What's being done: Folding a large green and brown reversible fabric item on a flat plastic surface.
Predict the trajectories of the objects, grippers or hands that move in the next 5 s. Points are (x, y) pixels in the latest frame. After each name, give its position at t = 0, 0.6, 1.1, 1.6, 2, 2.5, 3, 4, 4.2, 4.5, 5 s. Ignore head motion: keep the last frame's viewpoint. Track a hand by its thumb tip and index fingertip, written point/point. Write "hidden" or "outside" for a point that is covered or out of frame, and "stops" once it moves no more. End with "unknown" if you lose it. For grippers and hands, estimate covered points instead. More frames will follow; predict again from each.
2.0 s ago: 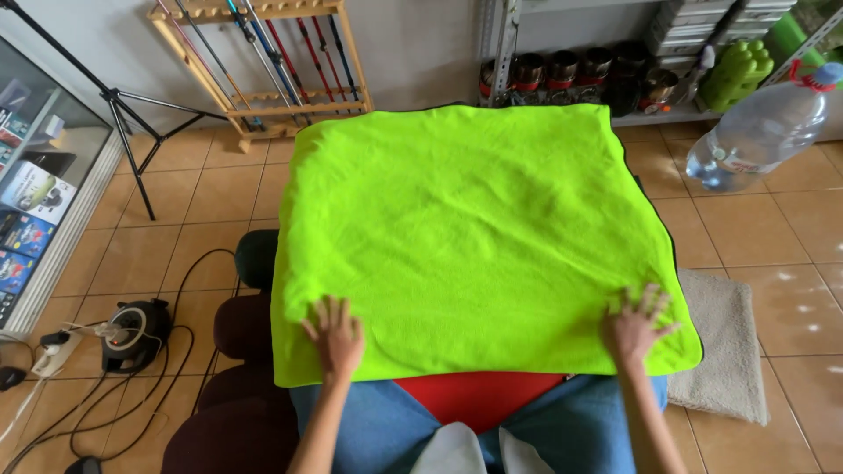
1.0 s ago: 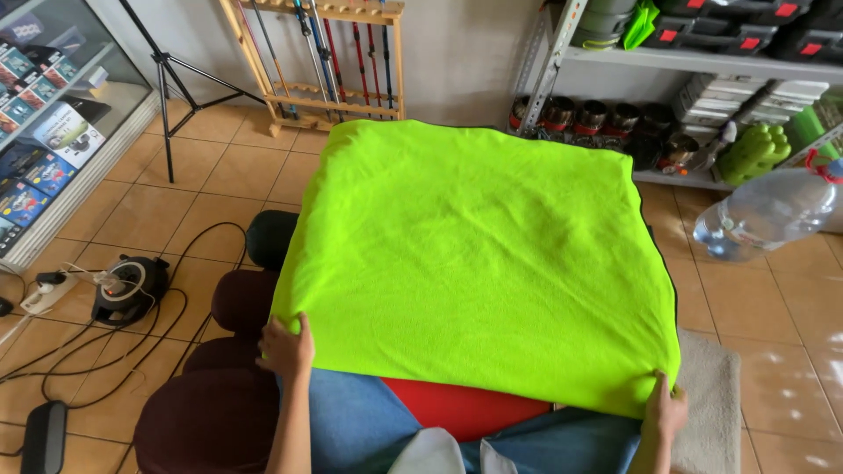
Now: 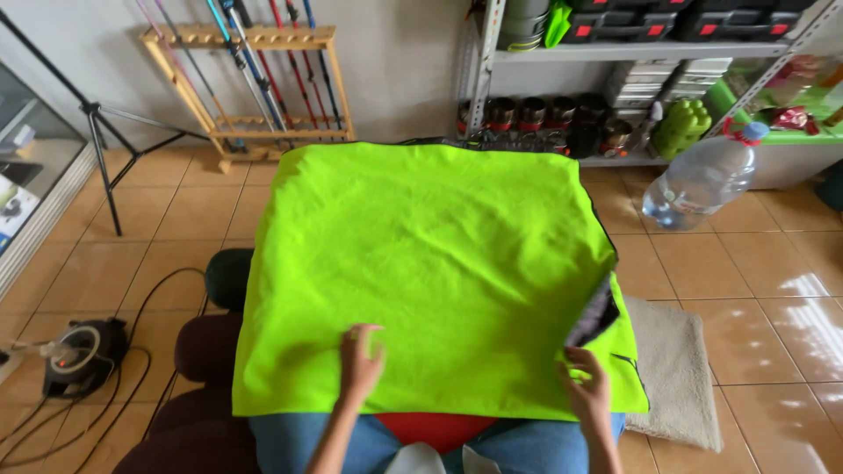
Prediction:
green and brown reversible sleeping bag: (432, 276) (428, 274) (441, 275) (423, 280) (420, 279) (417, 281) (416, 274) (385, 238) (388, 240) (437, 253) (443, 267)
left hand: (377, 346)/(379, 329) (491, 333)/(463, 305) (293, 285)/(294, 296) (338, 332)/(297, 320) (383, 356)/(346, 323) (261, 295)/(255, 287) (262, 342)/(218, 328) (151, 295)/(136, 287) (119, 279)/(61, 278) (244, 315)/(221, 299) (485, 281)/(491, 265)
right hand: (561, 363)/(568, 350) (602, 377)/(595, 368) (547, 354)/(540, 348) (458, 335)/(453, 326) (450, 336)/(446, 326) (462, 344)/(457, 331) (424, 291)/(424, 276) (335, 172)/(346, 148) (305, 197)/(301, 173) (379, 273)/(370, 265) (586, 314)/(589, 293)

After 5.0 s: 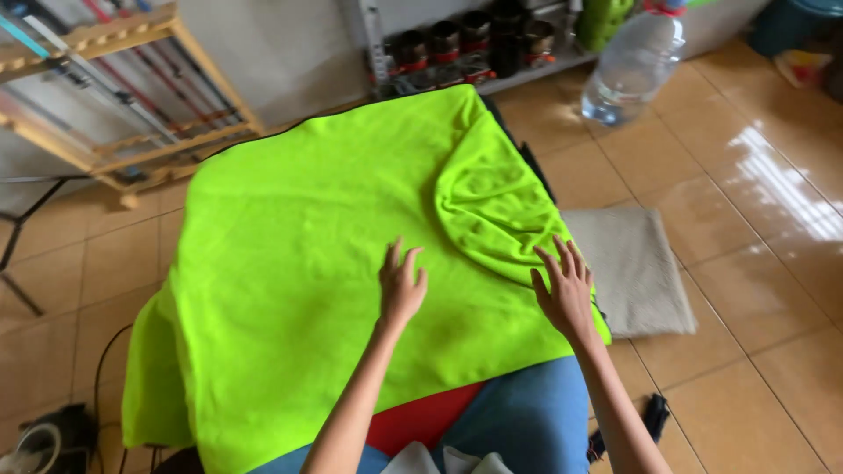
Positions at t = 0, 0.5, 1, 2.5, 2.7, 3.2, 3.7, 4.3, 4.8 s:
green and brown reversible sleeping bag: (369, 270) (380, 259) (382, 258) (386, 241) (382, 244) (398, 232) (382, 256) (367, 271) (366, 308)
left hand: (418, 270)/(420, 251) (468, 277)/(467, 248) (457, 270)/(456, 248) (474, 217)/(480, 198) (444, 210)/(433, 194) (595, 135)/(581, 90) (429, 279)/(435, 258) (199, 440)/(186, 459) outside
right hand: (530, 275)/(528, 252) (511, 274)/(507, 256) (492, 256)/(496, 252) (540, 290)/(547, 256) (555, 281)/(553, 267) (632, 260)/(631, 263) (589, 290)/(599, 287) (583, 288)/(596, 304) (620, 320)/(636, 326)

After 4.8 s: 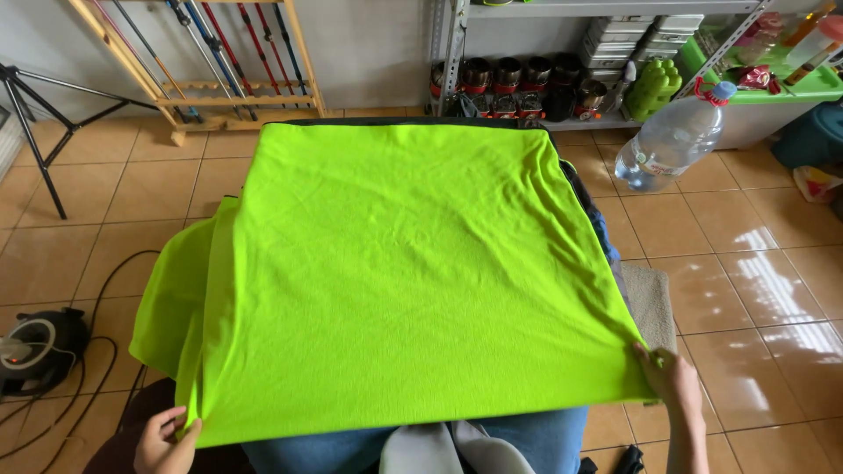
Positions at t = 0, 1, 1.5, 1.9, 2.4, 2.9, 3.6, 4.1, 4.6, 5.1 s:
green and brown reversible sleeping bag: (408, 279) (408, 273) (403, 250) (408, 225) (409, 213) (407, 235) (402, 284) (405, 297) (405, 315) (402, 336)
left hand: (199, 422)/(184, 409) (328, 298)/(316, 278) (305, 254)/(293, 233) (405, 197)/(404, 178) (300, 171)/(290, 157) (292, 194)/(290, 184) (246, 330)/(243, 307) (255, 388)/(238, 348) (180, 450)/(206, 421) (268, 380)/(276, 362)
right hand: (637, 346)/(648, 358) (530, 289)/(542, 270) (537, 245)/(545, 224) (438, 197)/(436, 178) (526, 170)/(528, 156) (527, 187)/(528, 178) (524, 303)/(533, 287) (559, 342)/(561, 318) (644, 404)/(637, 375) (553, 370)/(548, 346)

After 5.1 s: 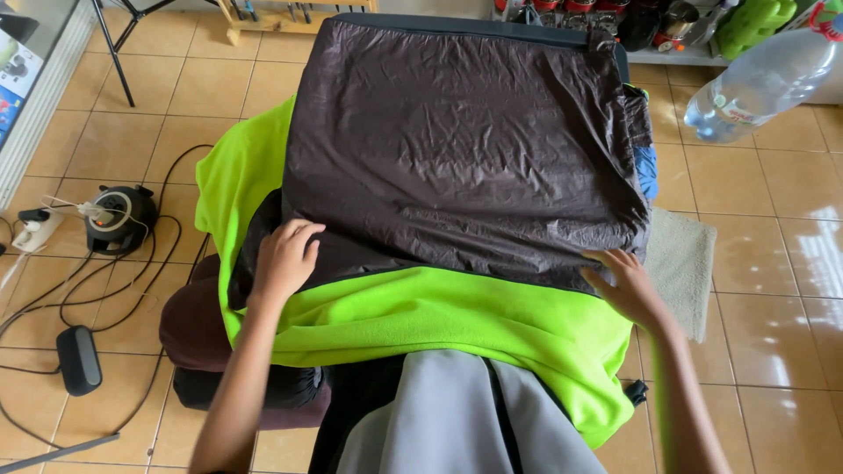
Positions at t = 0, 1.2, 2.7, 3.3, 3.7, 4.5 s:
green and brown reversible sleeping bag: (441, 224) (442, 218) (454, 177) (460, 149) (455, 134) (465, 136)
left hand: (315, 246)/(323, 231) (431, 237)/(442, 214) (450, 159)/(448, 132) (386, 125)/(378, 101) (430, 100)/(434, 78) (429, 80)/(436, 60)
right hand: (583, 275)/(583, 254) (481, 243)/(475, 217) (467, 158)/(468, 134) (535, 126)/(545, 99) (488, 109)/(490, 87) (473, 84)/(476, 60)

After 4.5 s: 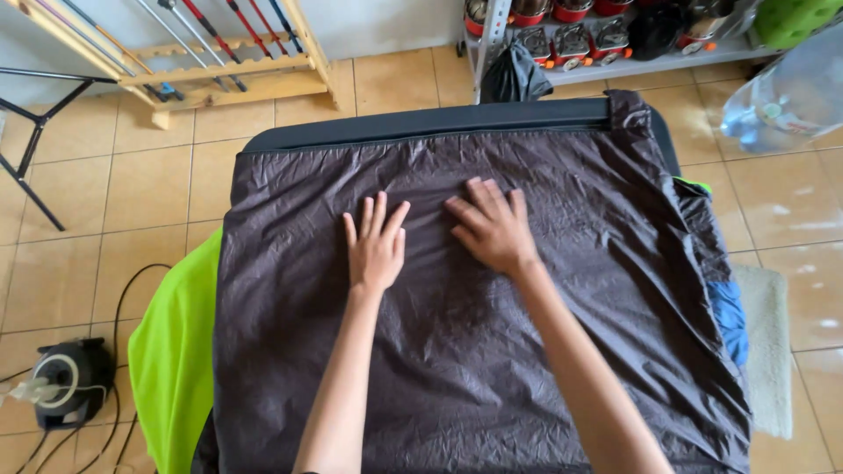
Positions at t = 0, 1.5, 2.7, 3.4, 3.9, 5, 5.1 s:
green and brown reversible sleeping bag: (461, 309) outside outside outside (425, 191) (466, 345) (461, 353)
left hand: (398, 231)/(402, 203) outside/(252, 418) outside outside outside outside outside/(175, 466)
right hand: (460, 230)/(458, 199) (644, 472)/(648, 395) outside outside outside outside/(711, 409) outside/(709, 400)

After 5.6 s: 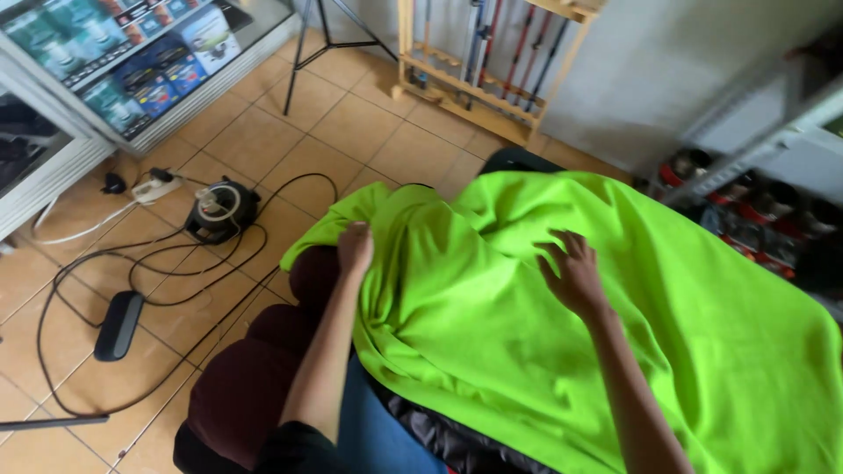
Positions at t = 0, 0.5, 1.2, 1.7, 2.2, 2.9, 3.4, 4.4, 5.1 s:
green and brown reversible sleeping bag: (553, 323) (512, 280) (504, 267) (513, 300) (453, 298) (545, 343) (570, 373) (541, 370) (612, 340)
left hand: (365, 228)/(368, 226) (377, 213)/(348, 230) (363, 172)/(371, 170) (273, 237)/(267, 243) (86, 387)/(60, 387) (488, 418)/(496, 397) (368, 403)/(397, 392) (408, 291)/(386, 267) (450, 122)/(441, 125)
right hand: (544, 261)/(539, 251) (464, 220)/(450, 214) (466, 222)/(466, 215) (461, 242)/(469, 224) (477, 191)/(486, 165) outside outside outside outside

